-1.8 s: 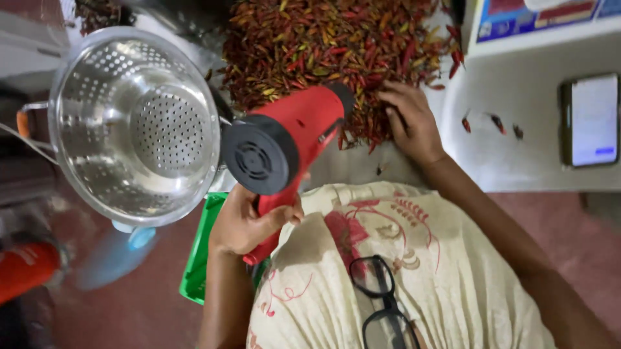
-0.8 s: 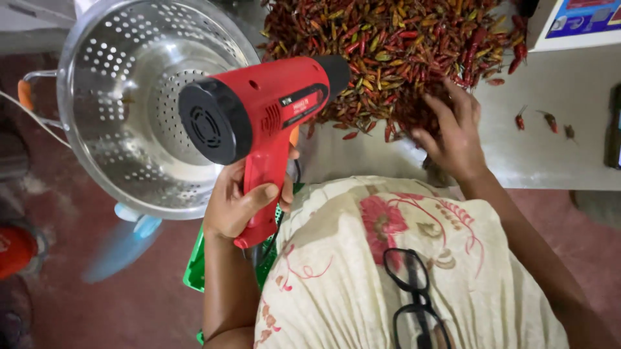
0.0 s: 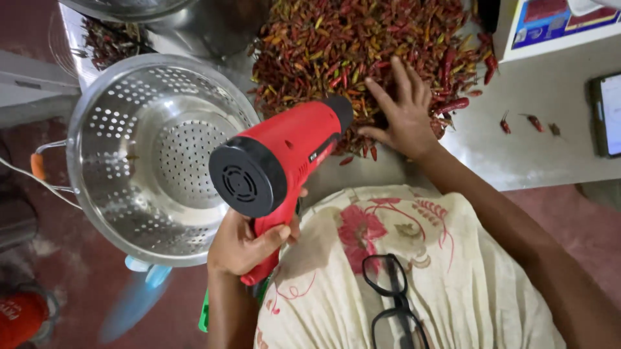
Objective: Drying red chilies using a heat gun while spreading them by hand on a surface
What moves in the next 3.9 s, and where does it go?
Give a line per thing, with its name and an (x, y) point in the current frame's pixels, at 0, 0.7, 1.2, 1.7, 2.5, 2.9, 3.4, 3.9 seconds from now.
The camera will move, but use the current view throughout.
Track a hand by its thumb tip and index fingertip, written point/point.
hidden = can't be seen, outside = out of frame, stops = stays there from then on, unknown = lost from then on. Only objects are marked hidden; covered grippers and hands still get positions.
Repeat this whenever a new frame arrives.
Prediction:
red and black heat gun: (281, 155) (202, 138) (215, 144) (204, 131) (239, 151) (252, 144) (238, 140) (259, 128)
pile of red chilies: (367, 66) (370, 71) (370, 72) (374, 78) (374, 80) (374, 81) (379, 82) (377, 75)
left hand: (287, 227)/(298, 202) (249, 206)/(253, 171) (250, 215)/(258, 180) (253, 204)/(255, 176) (270, 219)/(274, 187) (282, 217)/(287, 205) (273, 211)/(278, 174) (279, 210)/(290, 175)
right hand: (357, 132)/(371, 79) (316, 110)/(307, 48) (377, 119)/(360, 102) (331, 148)/(323, 125) unknown

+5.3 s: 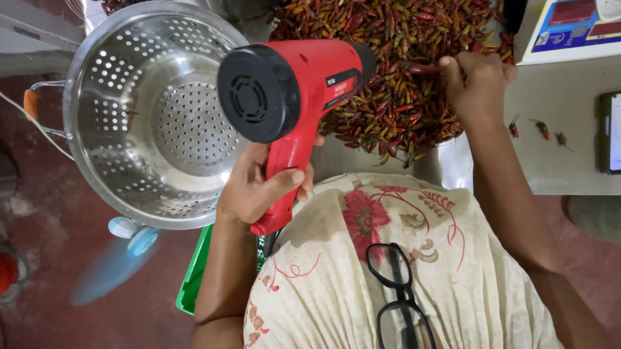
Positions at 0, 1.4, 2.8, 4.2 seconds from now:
red and black heat gun: (296, 89) (210, 66) (280, 106) (326, 78)
pile of red chilies: (396, 66) (376, 42) (400, 69) (453, 47)
left hand: (302, 170)/(318, 146) (249, 146)/(256, 121) (292, 186)/(305, 156) (331, 170)/(338, 144)
right hand: (444, 57)/(460, 85) (373, 89)/(355, 61) (374, 81)/(370, 68) (515, 119)/(512, 113)

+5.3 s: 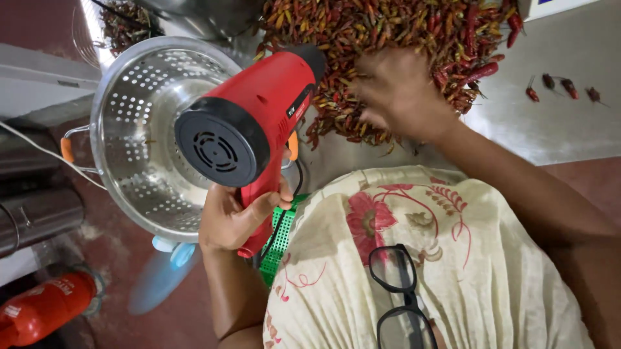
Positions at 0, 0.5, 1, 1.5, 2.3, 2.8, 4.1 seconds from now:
red and black heat gun: (254, 118) (260, 120) (273, 115) (303, 136) (309, 109) (298, 94) (262, 125)
pile of red chilies: (388, 56) (388, 59) (374, 66) (364, 70) (408, 45) (435, 9) (375, 39)
left hand: (277, 195)/(284, 183) (282, 196)/(287, 182) (288, 188)/(301, 157) (313, 202)/(317, 174) (348, 179)/(335, 149) (351, 167)/(337, 154) (312, 187)/(304, 159)
right hand: (360, 119)/(350, 89) (350, 78)/(345, 56) (384, 105)/(387, 63) (421, 67)/(420, 54) (436, 91)/(432, 59) (430, 89)/(429, 63) (372, 12)/outside

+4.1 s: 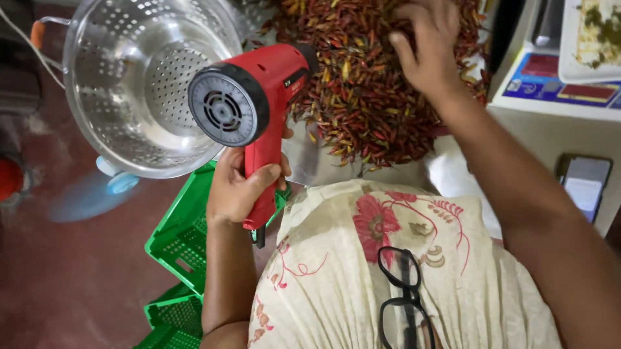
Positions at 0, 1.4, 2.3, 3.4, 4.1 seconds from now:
red and black heat gun: (256, 95) (247, 69) (272, 45) (267, 85) (298, 47)
pile of red chilies: (376, 66) (372, 64) (379, 60) (380, 65) (392, 62)
left hand: (278, 167)/(281, 141) (268, 137)/(271, 118) (292, 113)/(294, 92) (284, 148)/(283, 132) (309, 125)/(311, 88)
right hand: (393, 42)/(396, 16) outside (395, 25)/(402, 2) (369, 17)/(340, 2) (380, 114)/(380, 85)

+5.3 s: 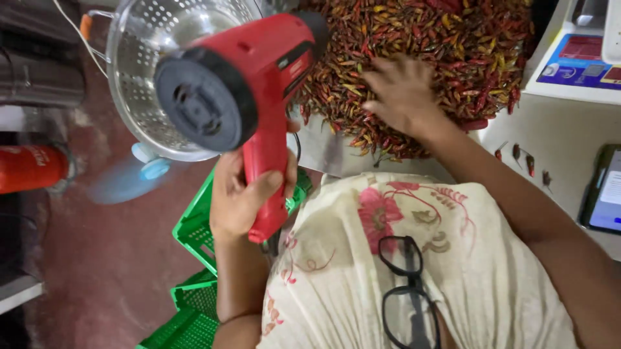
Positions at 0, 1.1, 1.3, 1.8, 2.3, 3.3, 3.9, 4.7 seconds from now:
red and black heat gun: (244, 82) (244, 68) (255, 67) (299, 111) (308, 117) (302, 89) (303, 87) (301, 61)
pile of red chilies: (412, 66) (403, 42) (394, 32) (411, 62) (411, 77) (416, 58) stops
left hand: (282, 172)/(294, 137) (280, 147)/(282, 110) (278, 144)/(284, 103) (296, 179)/(313, 157) (308, 187)/(323, 165) (306, 157)/(315, 136) (306, 156)/(313, 133) (307, 140)/(316, 114)
right hand: (365, 105)/(361, 75) (329, 91)/(318, 70) (353, 115)/(342, 100) (449, 143)/(448, 123) (402, 153)/(395, 121) (429, 102)/(426, 92) (404, 105)/(385, 96) (398, 61)/(379, 39)

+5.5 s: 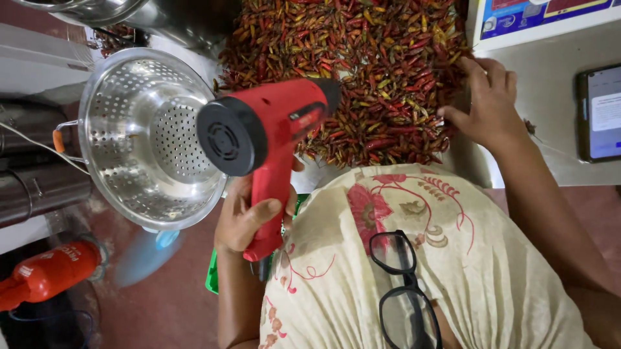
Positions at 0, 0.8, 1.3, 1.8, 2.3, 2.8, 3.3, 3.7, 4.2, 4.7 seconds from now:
red and black heat gun: (268, 124) (329, 151) (344, 135) (328, 148) (340, 146) (337, 148) (339, 145) (334, 145) (354, 161) (291, 174)
pile of red chilies: (347, 70) (366, 86) (382, 90) (382, 90) (382, 90) (382, 90) (382, 90) (382, 90) (382, 90) (371, 101)
left hand: (279, 202)/(294, 170) (332, 227)/(347, 199) (342, 213)/(351, 182) (332, 219)/(344, 191) (342, 218)/(349, 188) (341, 221)/(348, 188) (342, 218)/(347, 184) (339, 217)/(348, 189) (342, 231)/(353, 200) (296, 235)/(299, 210)
right hand: (440, 113)/(458, 61) (441, 107)/(448, 78) (444, 133)/(460, 102) (447, 131)/(463, 99) (449, 129)/(464, 98) (448, 130)/(463, 99) (449, 130)/(463, 100) (449, 129)/(463, 99) (451, 126)/(464, 97) (415, 168)/(428, 119)

